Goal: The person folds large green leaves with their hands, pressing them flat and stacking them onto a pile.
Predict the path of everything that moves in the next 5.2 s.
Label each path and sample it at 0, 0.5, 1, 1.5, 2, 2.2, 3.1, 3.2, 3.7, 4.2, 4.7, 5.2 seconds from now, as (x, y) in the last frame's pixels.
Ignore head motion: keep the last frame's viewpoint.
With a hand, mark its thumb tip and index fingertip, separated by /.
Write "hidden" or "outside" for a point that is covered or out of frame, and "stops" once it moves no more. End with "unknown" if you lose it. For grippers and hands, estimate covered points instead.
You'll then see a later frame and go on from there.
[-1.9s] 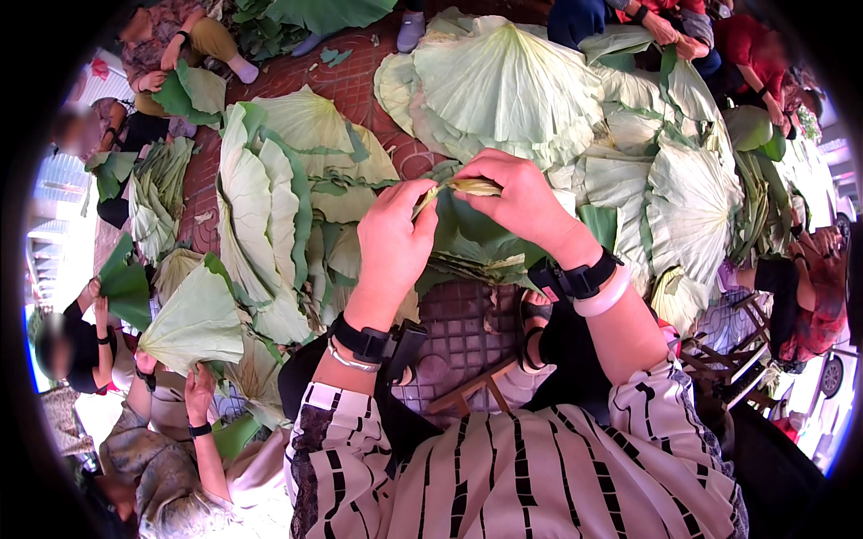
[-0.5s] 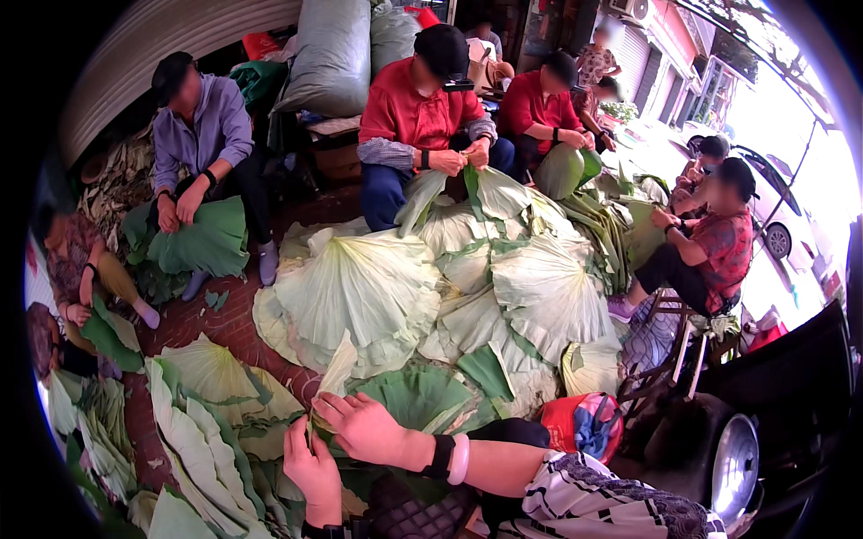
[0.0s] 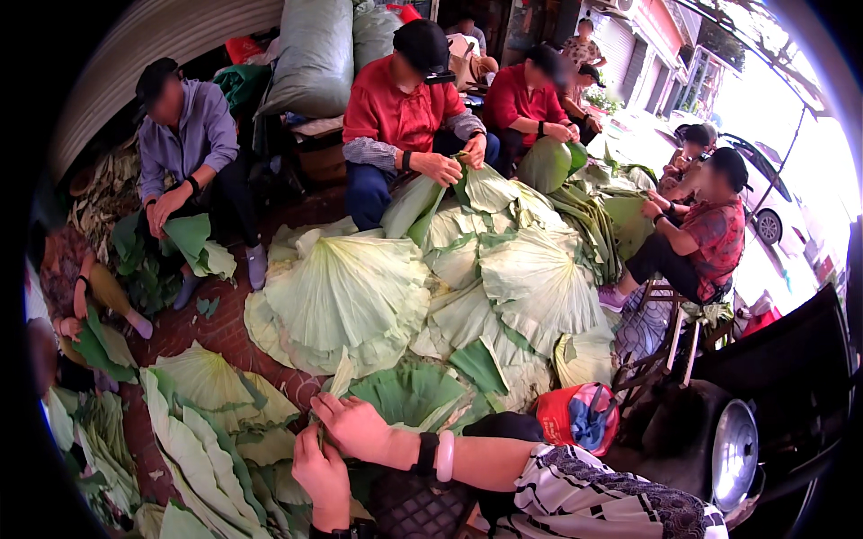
green lotus leaf piece with pale edge: (334, 388) (326, 403) (344, 420) (345, 431) (340, 431) (337, 433) (365, 454) (367, 459) (366, 474) (368, 474) (371, 466) (374, 479)
right hand: (333, 431)/(319, 402) (342, 434)/(333, 420) (348, 415)/(347, 405) (344, 409)/(337, 399) (340, 410)/(330, 394) (340, 413)/(327, 392) (348, 415)/(350, 412) (348, 425)/(349, 420) (337, 445)/(340, 437) (337, 440)/(344, 434) (333, 434)/(337, 428) (336, 445)/(339, 433)

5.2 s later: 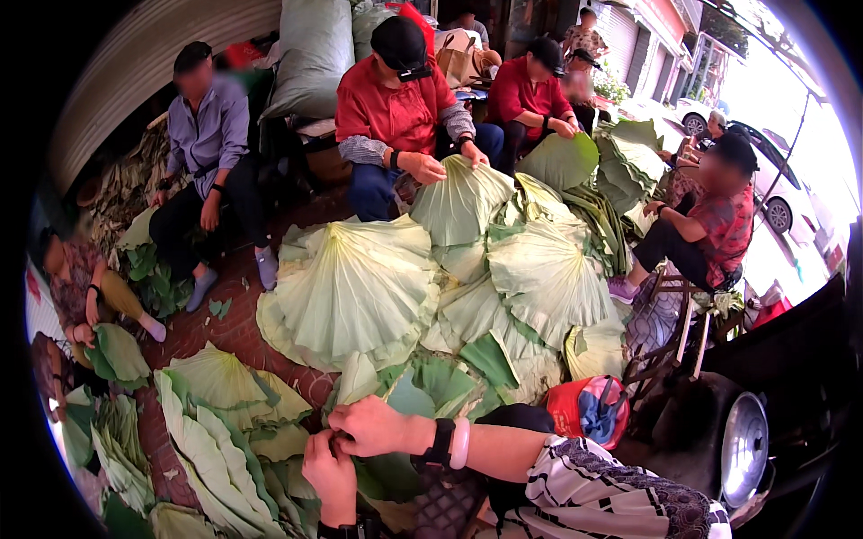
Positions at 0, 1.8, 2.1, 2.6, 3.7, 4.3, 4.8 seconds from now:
green lotus leaf piece with pale edge: (382, 473) (358, 434) (358, 438) (338, 422) (371, 461) (362, 440) (369, 442)
left hand: (337, 440)/(333, 435) (334, 441)/(327, 432) (335, 441)/(330, 434) (345, 438)/(338, 435) (353, 427)/(345, 422) (346, 434)/(336, 427) (348, 434)/(337, 430)
right hand: (344, 441)/(347, 428) (338, 446)/(341, 438) (345, 439)/(346, 433) (354, 426)/(358, 420) (355, 418)/(355, 413) stops

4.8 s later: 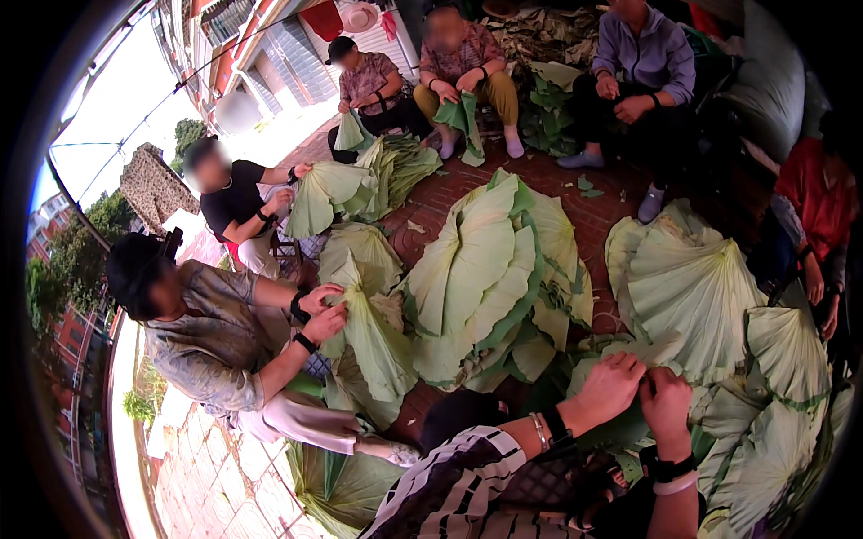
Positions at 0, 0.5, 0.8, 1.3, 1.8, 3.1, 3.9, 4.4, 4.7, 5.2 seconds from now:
green lotus leaf piece with pale edge: (634, 404) (633, 401) (629, 404) (626, 410) (621, 418) (627, 402) (604, 382) (583, 328) (566, 317) (560, 302)
green lotus leaf piece: hidden hidden hidden hidden hidden hidden (666, 397) (676, 387) (684, 354) (632, 377)
left hand: (634, 383)/(636, 373) (633, 380)/(636, 368) (630, 382)/(635, 368) (630, 381)/(636, 369) (628, 387)/(641, 369) (627, 372)/(632, 367) (605, 341)/(606, 339) (549, 290)/(549, 289) (528, 278)/(529, 275) (524, 271)/(522, 270)
right hand: (647, 382)/(651, 381) (645, 379)/(653, 375) (647, 379)/(651, 378) (641, 384)/(647, 383) (645, 385)/(649, 384) (644, 378)/(651, 380) (687, 362)/(693, 367) (712, 366)/(714, 374) (735, 350)/(733, 355) (670, 412)/(668, 415)

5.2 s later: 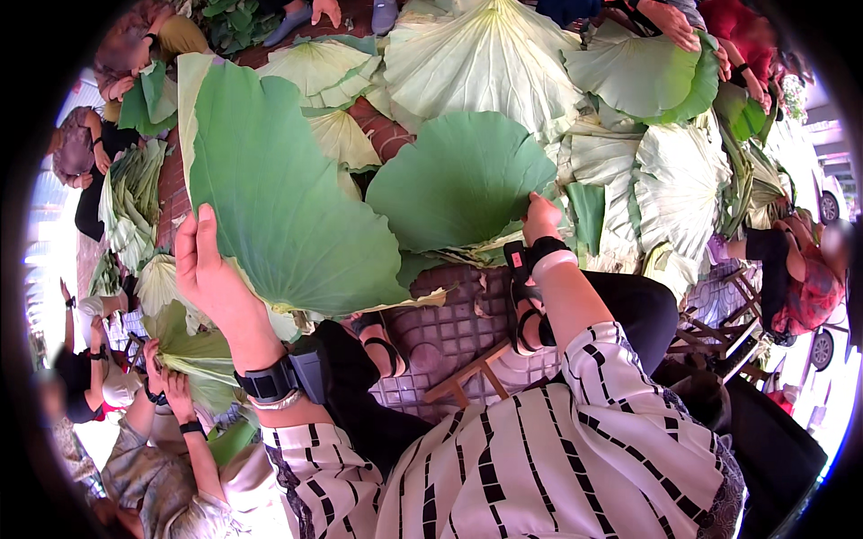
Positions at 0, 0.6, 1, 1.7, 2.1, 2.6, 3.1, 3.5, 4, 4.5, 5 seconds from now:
green lotus leaf piece with pale edge: (276, 195) (269, 208) (279, 205) (272, 196) (253, 177) (411, 102) (475, 185) (487, 170) (459, 180) stops
green lotus leaf piece: (461, 182) (444, 196) (469, 187) (456, 203) (456, 203) (456, 203) hidden hidden hidden hidden hidden
left hand: (205, 209)/(207, 208) (210, 213)/(208, 212) (210, 211)/(208, 210) (214, 210)/(213, 207) (215, 214)/(215, 213) (231, 211)/(235, 201) (261, 189)/(263, 181) (284, 169)/(273, 171) (274, 180)/(272, 171) (273, 180)/(268, 169) (243, 212)/(208, 207)
right hand: (532, 190)/(532, 193) (503, 172)/(500, 174) (530, 203)/(525, 203) (369, 268)/(353, 201) (342, 265)/(304, 231) (444, 165)/(412, 147) (497, 241)/(492, 219) (497, 217)/(497, 202) (463, 174)/(456, 151) (410, 204)/(375, 165) (462, 217)/(437, 182)

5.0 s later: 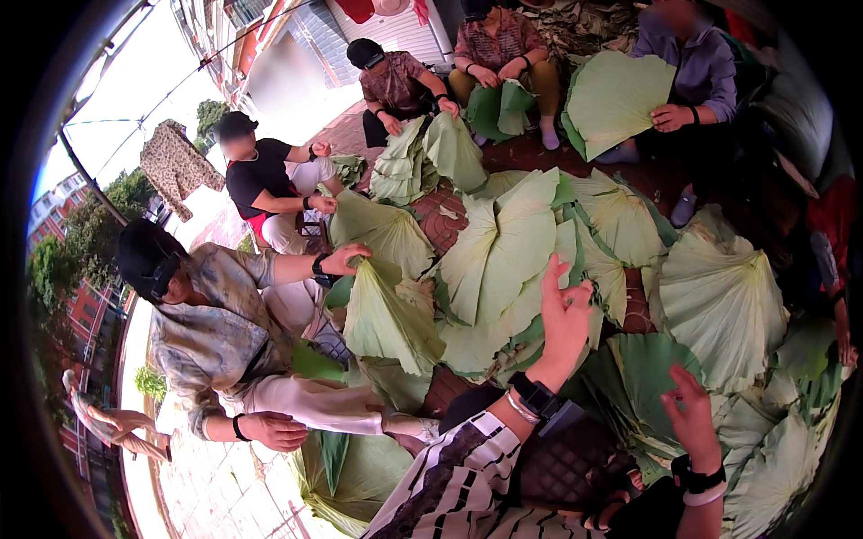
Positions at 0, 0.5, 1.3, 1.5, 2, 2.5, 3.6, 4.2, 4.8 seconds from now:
left hand: (582, 288)/(555, 258) (526, 242)/(483, 197) (403, 207)/(358, 182) (474, 238)/(435, 203) (564, 338)/(549, 293) (515, 359)/(507, 319) (456, 386)/(466, 373) (435, 401)/(429, 384) (414, 421)/(409, 403)
right hand: (670, 401)/(675, 370) (678, 401)/(685, 382) (679, 410)/(687, 394) (676, 410)/(684, 395) (673, 413)/(679, 398) (674, 414)/(681, 400) (712, 447)/(718, 432) (709, 482)/(726, 463) (716, 474)/(726, 459)

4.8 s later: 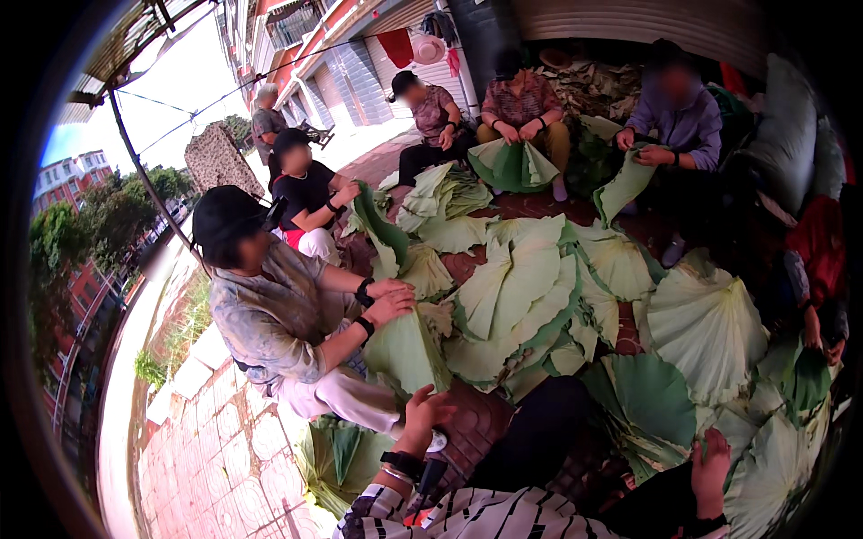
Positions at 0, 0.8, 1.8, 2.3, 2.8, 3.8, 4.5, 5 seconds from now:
left hand: (439, 396)/(433, 386) (416, 344)/(390, 322) (453, 362)/(441, 347) (497, 364)/(502, 367) (500, 391)/(505, 396) (462, 413)/(464, 413) (457, 417)/(461, 418) (454, 410)/(458, 412)

